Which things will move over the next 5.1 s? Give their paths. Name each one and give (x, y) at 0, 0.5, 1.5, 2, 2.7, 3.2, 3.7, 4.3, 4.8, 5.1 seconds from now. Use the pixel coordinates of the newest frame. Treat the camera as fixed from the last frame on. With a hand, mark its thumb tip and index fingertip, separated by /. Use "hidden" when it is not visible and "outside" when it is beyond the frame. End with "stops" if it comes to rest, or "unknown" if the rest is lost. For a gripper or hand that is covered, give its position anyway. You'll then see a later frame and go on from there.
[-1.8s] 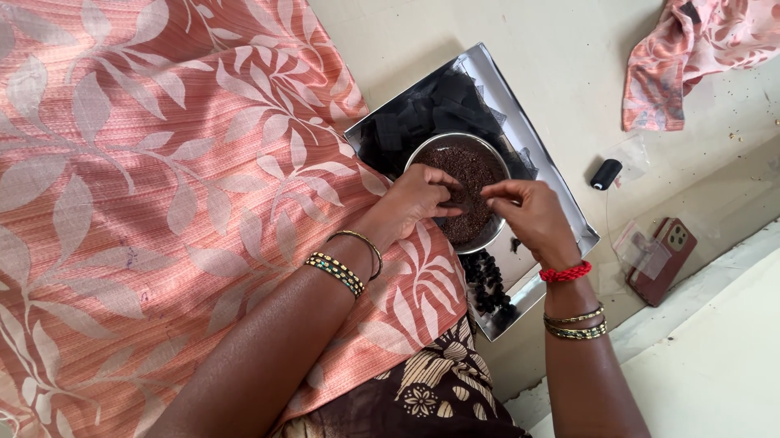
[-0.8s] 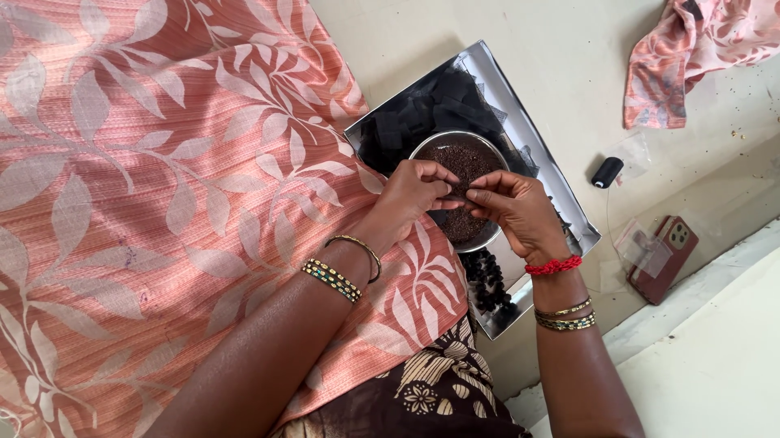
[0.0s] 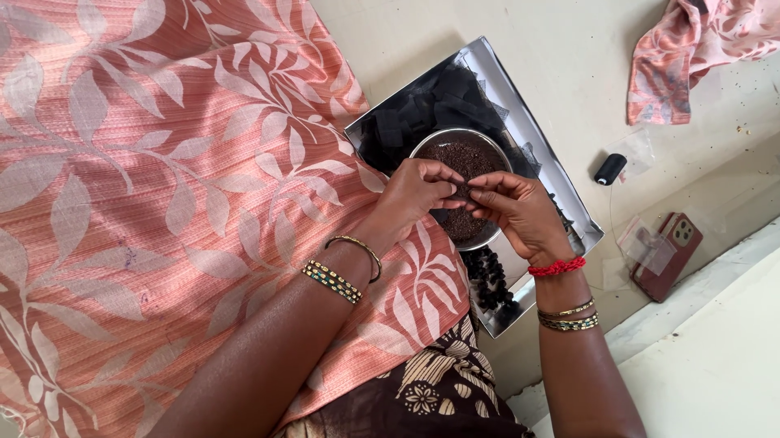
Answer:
small black mesh fabric square: (461, 192) (466, 192) (468, 188) (473, 182) (464, 186) (459, 183) (468, 185) (461, 192) stops
left hand: (455, 185)/(463, 183) (455, 185)/(463, 187) (458, 186)/(464, 184) (464, 177)/(467, 175) (460, 186)/(457, 178) (458, 183)/(454, 168) (462, 183)/(466, 178) (460, 189)/(465, 187) stops
right hand: (482, 191)/(476, 181) (484, 188)/(476, 183) (487, 190)/(479, 182) (494, 182)/(484, 176) (469, 186)/(462, 180) (464, 193)/(455, 181) (475, 186)/(470, 178) (470, 193)/(464, 190) stops

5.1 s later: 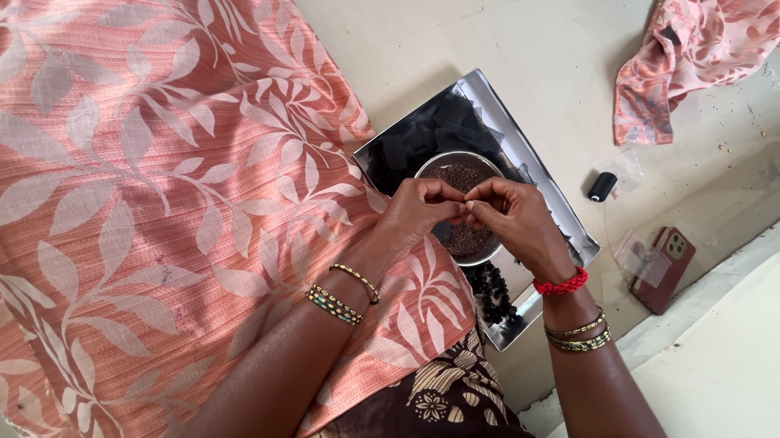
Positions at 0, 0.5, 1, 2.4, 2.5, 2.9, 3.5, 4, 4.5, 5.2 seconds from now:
small black mesh fabric square: (467, 207) (472, 205) (470, 206) (471, 209) (470, 209) (474, 209) (469, 209) (535, 220) hidden hidden
small black mesh fabric square: (441, 231) (441, 231) (441, 231) (441, 231) (441, 231) (441, 231) (441, 231) (441, 231) (447, 219) (462, 197)
left hand: (463, 206)/(465, 204) (469, 209)/(470, 204) (464, 195)/(467, 207) (466, 204)/(468, 212) (468, 206)/(467, 212) (473, 214)/(479, 208) (464, 210)/(467, 200) (445, 195)/(448, 187) (428, 180)/(434, 178) (449, 197)/(446, 183)
right hand: (471, 204)/(467, 202) (481, 200)/(478, 203) (476, 210)/(473, 208) (477, 212)/(475, 207) (475, 210)/(472, 206) (484, 206)/(480, 204) (478, 209)/(474, 205) (541, 221)/(541, 218) (449, 221)/(450, 206) (470, 199)/(466, 195)

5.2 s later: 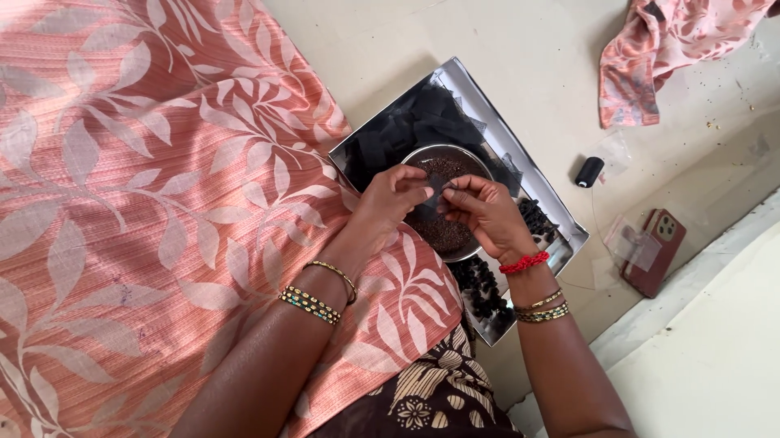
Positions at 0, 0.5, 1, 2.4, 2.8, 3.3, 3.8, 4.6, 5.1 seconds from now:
small black mesh fabric square: (438, 190) (426, 200) (441, 202) (445, 203) (445, 201) (443, 200) (442, 200) (451, 188) (456, 185)
left hand: (429, 190)/(426, 177) (420, 192)/(425, 187) (431, 197)/(442, 191) (439, 199)/(449, 195) (439, 199)/(448, 195) (438, 195)/(445, 193) (433, 192)/(440, 195) (438, 180)/(448, 177) (443, 179)/(451, 174)
right hand: (451, 192)/(447, 188) (450, 232)/(448, 217) (465, 223)/(461, 216) (459, 207)/(455, 196) (460, 203)/(457, 196) (459, 202)/(455, 193) (459, 203)/(451, 193) (471, 193)/(465, 185) (475, 187)/(466, 181)

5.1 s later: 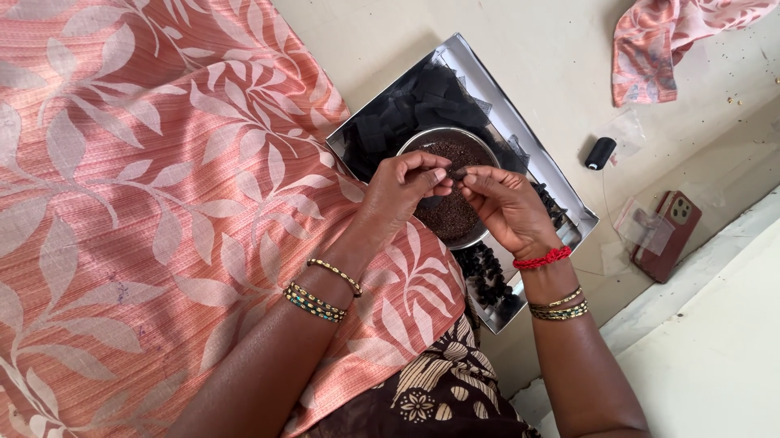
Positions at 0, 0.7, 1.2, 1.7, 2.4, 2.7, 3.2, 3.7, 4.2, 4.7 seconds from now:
small black mesh fabric square: (456, 175) (450, 176) (448, 179) (446, 184) (450, 190) (444, 195) (447, 191) (443, 192) (448, 195) (456, 192)
left hand: (442, 169)/(450, 163) (445, 177)/(451, 162) (444, 178)/(448, 171) (442, 179)/(437, 171) (442, 189)/(444, 186) (443, 196)/(438, 191) (440, 188)/(442, 185) (438, 190)/(442, 187) (441, 187)/(446, 187) (453, 194)/(456, 190)
right hand: (475, 177)/(466, 171) (467, 177)/(461, 170) (454, 182)/(452, 173) (447, 193)/(441, 171) (461, 193)/(455, 185) (450, 199)/(445, 192) (452, 193)/(447, 190) (453, 197)/(449, 189) (455, 203)/(451, 192) (461, 195)/(458, 193)

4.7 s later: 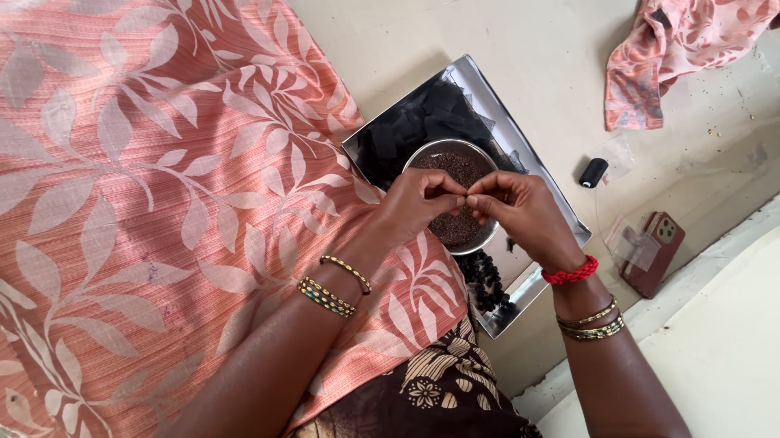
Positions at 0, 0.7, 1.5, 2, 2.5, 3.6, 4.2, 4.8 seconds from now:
small black mesh fabric square: (466, 198) (458, 192) (462, 182) (454, 192) (461, 191) (519, 209) hidden hidden
small black mesh fabric square: (438, 210) (438, 210) (438, 210) (438, 210) (438, 210) (438, 210) (437, 197) (453, 185)
left hand: (463, 200)/(465, 197) (450, 189)/(455, 187) (457, 174)/(459, 151) (451, 193)/(449, 191) (452, 177)/(456, 192) (444, 198)/(442, 180) (415, 168)/(421, 167) (420, 175)/(424, 175)
right hand: (470, 201)/(467, 200) (467, 195)/(466, 187) (468, 190)/(467, 185) (459, 193)/(455, 189) (468, 194)/(465, 191) (524, 213)/(523, 207) (442, 199)/(450, 179) (468, 188)/(470, 180)

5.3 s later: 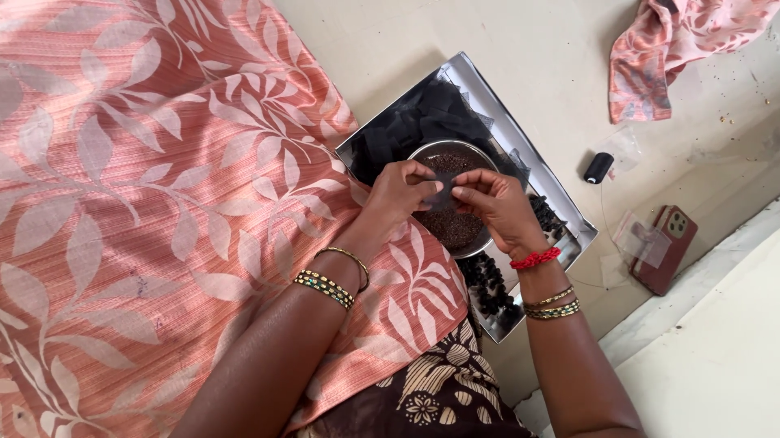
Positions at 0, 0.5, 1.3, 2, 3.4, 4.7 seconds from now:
left hand: (438, 184)/(434, 178) (424, 181)/(425, 179) (431, 199)/(442, 193) (439, 196)/(449, 193) stops
right hand: (460, 191)/(457, 182) (445, 236)/(442, 217) (478, 203)/(470, 199) (473, 186)/(464, 178) (459, 200)/(455, 191) (465, 198)/(462, 185)

